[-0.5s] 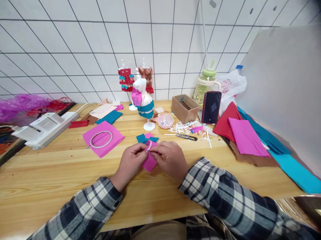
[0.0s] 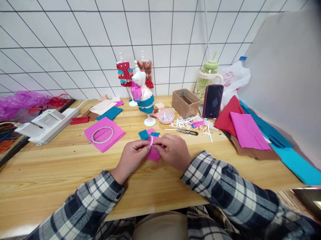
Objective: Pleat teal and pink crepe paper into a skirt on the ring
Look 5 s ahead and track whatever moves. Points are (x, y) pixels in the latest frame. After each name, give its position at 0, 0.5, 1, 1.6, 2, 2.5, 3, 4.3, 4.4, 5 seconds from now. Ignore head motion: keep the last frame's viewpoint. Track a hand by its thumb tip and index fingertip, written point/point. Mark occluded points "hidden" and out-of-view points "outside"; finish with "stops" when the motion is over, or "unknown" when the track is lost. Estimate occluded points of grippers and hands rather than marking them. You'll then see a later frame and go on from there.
pink crepe paper strip: (153, 148) (154, 148) (154, 149) (154, 146) (158, 148) (162, 151) (163, 153) (157, 138) (155, 145) (159, 150)
teal crepe paper strip: (147, 135) (147, 135) (147, 135) (147, 135) (147, 135) (147, 135) (147, 135) (147, 141) (146, 144) (149, 151)
white tape backing strip: (151, 141) (151, 143) (152, 143) (152, 143) (156, 142) (176, 125) hidden hidden hidden hidden
left hand: (152, 147)/(155, 145) (154, 148)/(155, 150) (152, 147)/(156, 147) (154, 149)/(156, 149) (155, 150)/(158, 150) (158, 153)/(160, 155) (160, 163)/(163, 165) (143, 149)/(144, 146) (142, 152)/(144, 149) (147, 157)/(143, 156)
right hand: (155, 146)/(153, 145) (156, 146)/(154, 146) (155, 147)/(152, 146) (156, 146)/(154, 145) (160, 141)/(159, 141) (175, 124)/(175, 125) (174, 132)/(172, 133) (169, 137)/(164, 136) (167, 146)/(163, 142) (164, 137)/(165, 132)

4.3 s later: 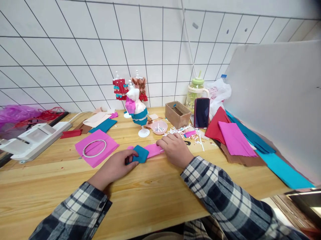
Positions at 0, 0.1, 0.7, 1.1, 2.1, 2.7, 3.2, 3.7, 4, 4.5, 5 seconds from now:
pink crepe paper strip: (150, 150) (148, 157) (153, 162) (152, 160) (142, 160) (145, 159) (158, 158) (161, 157) (162, 156) (161, 155) (155, 153)
teal crepe paper strip: (140, 154) (139, 157) (142, 164) (141, 162) (145, 164) (151, 157) (148, 158) (152, 159) stops
left hand: (137, 162)/(138, 159) (135, 165)/(138, 162) (140, 170)/(136, 170) (137, 169)/(138, 162) (138, 171)/(151, 164) (141, 170)/(153, 163) (140, 169)/(151, 163) (143, 169)/(155, 164) (141, 170)/(155, 163) (143, 170)/(156, 165) (152, 169)/(158, 163)
right hand: (163, 148)/(158, 148) (161, 157)/(156, 153) (158, 148)/(159, 143) (156, 157)/(157, 149) (151, 161)/(148, 142) (148, 163)/(152, 142) (162, 144)/(166, 154) (164, 144)/(166, 148) (173, 137)/(171, 132) (168, 142)/(168, 144) (158, 156)/(158, 140)

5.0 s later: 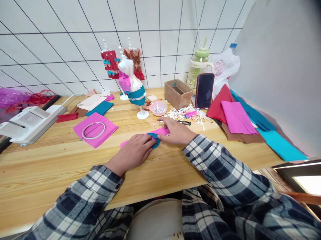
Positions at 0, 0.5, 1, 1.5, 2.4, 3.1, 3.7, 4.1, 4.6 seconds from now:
pink crepe paper strip: (154, 133) (153, 133) (152, 133) (152, 132) (151, 132) (143, 132) (141, 133) (140, 132) (140, 130)
teal crepe paper strip: (153, 139) (153, 139) (155, 139) (154, 140) (141, 142) (139, 145) (138, 145) (138, 142) (138, 139)
left hand: (152, 148)/(157, 142) (155, 153)/(158, 143) (158, 153)/(159, 142) (154, 148)/(154, 145) (158, 148)/(160, 138) (157, 152)/(160, 139) (156, 151)/(159, 135) (157, 142)/(155, 140) (158, 140)/(154, 138)
right hand: (158, 136)/(157, 121) (160, 141)/(155, 121) (166, 132)/(159, 121) (171, 131)/(165, 132) (171, 129)/(164, 128) (162, 131)/(160, 126) (166, 127)/(162, 128) (167, 134)/(163, 132) (164, 135)/(168, 138)

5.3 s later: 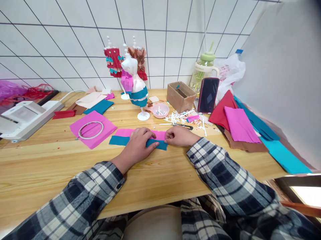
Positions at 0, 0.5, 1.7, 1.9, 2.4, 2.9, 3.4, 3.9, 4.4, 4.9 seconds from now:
pink crepe paper strip: (140, 134) (141, 133) (147, 130) (149, 127) (151, 128) (149, 129) (150, 128) (153, 127) (149, 127) (148, 127)
teal crepe paper strip: (138, 143) (138, 142) (146, 135) (148, 125) (146, 127) (143, 129) (143, 126) (143, 127) (142, 127) (139, 127)
left hand: (158, 143)/(156, 136) (158, 144)/(162, 132) (146, 135)/(147, 130) (149, 137)/(149, 131) (154, 145)/(157, 138) (151, 137)/(152, 138) (149, 137)/(149, 138) (151, 137)/(152, 138) (150, 138)/(149, 140) (149, 136)/(149, 141)
right hand: (166, 142)/(168, 142) (169, 139)/(170, 140) (167, 126)/(165, 126) (164, 128)/(164, 130) (158, 133)/(155, 132) (157, 134)/(152, 132) (156, 137)/(151, 135) (153, 136)/(151, 137) (152, 137)/(153, 138) (152, 138)/(150, 136)

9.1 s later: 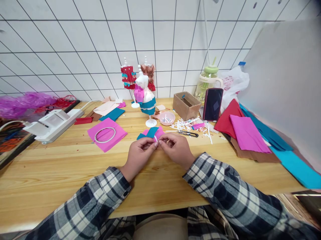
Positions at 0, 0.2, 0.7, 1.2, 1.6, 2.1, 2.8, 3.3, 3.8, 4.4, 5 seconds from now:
pink crepe paper strip: (159, 134) (159, 134) (160, 134) (159, 134) (159, 141) (166, 145) (169, 149) (171, 151) (167, 145) (161, 142) (160, 142)
teal crepe paper strip: (151, 133) (151, 132) (152, 132) (152, 133) (155, 136) (159, 134) (155, 138) (156, 142) (156, 140) (155, 144) (154, 145)
white tape backing strip: (156, 139) (155, 139) (155, 139) (156, 140) (159, 142) (169, 134) hidden hidden hidden hidden hidden
left hand: (159, 144)/(157, 145) (158, 144)/(156, 145) (157, 143)/(157, 144) (158, 144)/(157, 147) (159, 146)/(158, 147) (161, 148)/(161, 149) (165, 154)/(167, 154) (168, 163)/(172, 159) (167, 182)/(166, 172) (155, 147)/(156, 138) (155, 148)/(153, 136)
right hand: (161, 143)/(158, 141) (160, 143)/(156, 141) (160, 142)/(156, 140) (160, 143)/(158, 140) (162, 145)/(161, 145) (173, 133)/(173, 132) (182, 127)/(178, 120) (173, 140)/(173, 140) (167, 148)/(167, 138) (160, 152)/(155, 147) (162, 153)/(155, 151)

